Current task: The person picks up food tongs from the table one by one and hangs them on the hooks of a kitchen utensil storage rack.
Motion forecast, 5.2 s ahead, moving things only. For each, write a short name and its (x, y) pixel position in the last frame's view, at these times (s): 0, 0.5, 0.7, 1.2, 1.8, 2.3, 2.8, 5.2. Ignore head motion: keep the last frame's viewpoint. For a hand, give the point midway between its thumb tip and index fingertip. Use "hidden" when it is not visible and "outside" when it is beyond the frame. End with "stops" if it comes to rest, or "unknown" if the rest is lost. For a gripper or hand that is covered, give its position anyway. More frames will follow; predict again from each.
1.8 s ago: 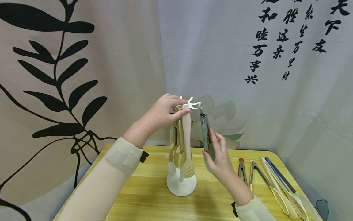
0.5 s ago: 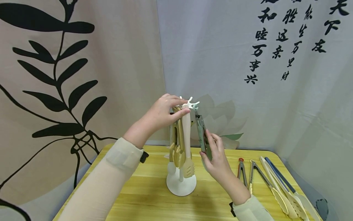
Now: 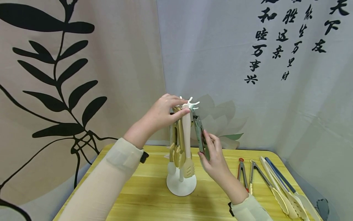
green silicone tongs: (201, 138) (201, 137) (201, 137) (199, 137) (191, 138) stops
right hand: (198, 142) (198, 143) (196, 144) (195, 145) (196, 146) (200, 147) (211, 153) unknown

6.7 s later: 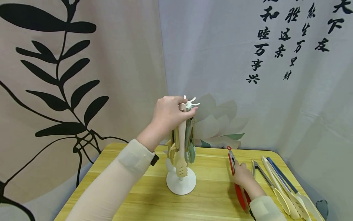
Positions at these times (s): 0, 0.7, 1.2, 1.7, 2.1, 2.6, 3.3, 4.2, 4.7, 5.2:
red silicone tongs: (237, 177) (230, 170) (228, 166) (226, 161) (223, 158) (221, 155) (216, 150) (214, 146) (211, 144) (208, 142)
right hand: (231, 168) (223, 161) (221, 158) (220, 154) (217, 152) (215, 150) (211, 147) (208, 144) (206, 143) (203, 141)

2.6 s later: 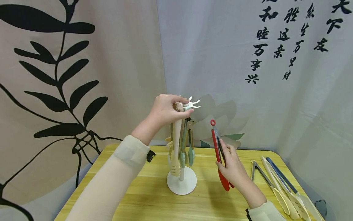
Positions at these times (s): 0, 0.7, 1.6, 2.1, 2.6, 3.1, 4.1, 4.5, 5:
red silicone tongs: (221, 155) (216, 150) (213, 146) (210, 144) (207, 142) (204, 142) (201, 141) stops
right hand: (214, 151) (210, 147) (207, 145) (205, 143) (202, 142) (199, 142) (197, 141) stops

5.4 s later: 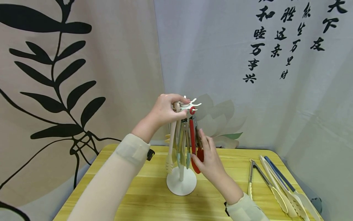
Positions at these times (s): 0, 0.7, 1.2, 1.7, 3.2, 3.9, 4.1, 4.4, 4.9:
pale yellow and steel tongs: (262, 182) (262, 182) (262, 182) (262, 182) (262, 182) (256, 180) (256, 180) (256, 180) (252, 177)
right hand: (192, 143) (192, 148) (199, 153) (213, 156) (249, 178) (249, 179) (249, 179) (249, 179) (247, 175)

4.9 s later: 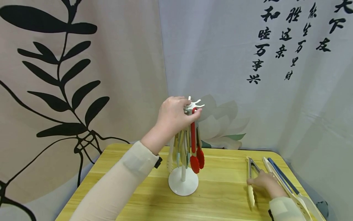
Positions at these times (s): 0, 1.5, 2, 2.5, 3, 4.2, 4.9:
pale yellow and steel tongs: (256, 179) (239, 165) (235, 157) (234, 150) (227, 147) (210, 143) (207, 141)
right hand: (250, 176) (235, 161) (231, 154) (231, 145) (224, 143) (206, 142) (203, 141)

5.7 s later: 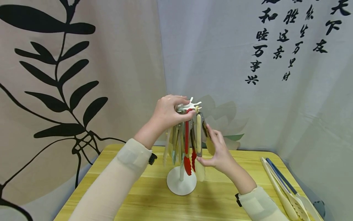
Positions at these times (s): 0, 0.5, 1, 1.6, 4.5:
right hand: (199, 142) (198, 142) (196, 145) (204, 147) unknown

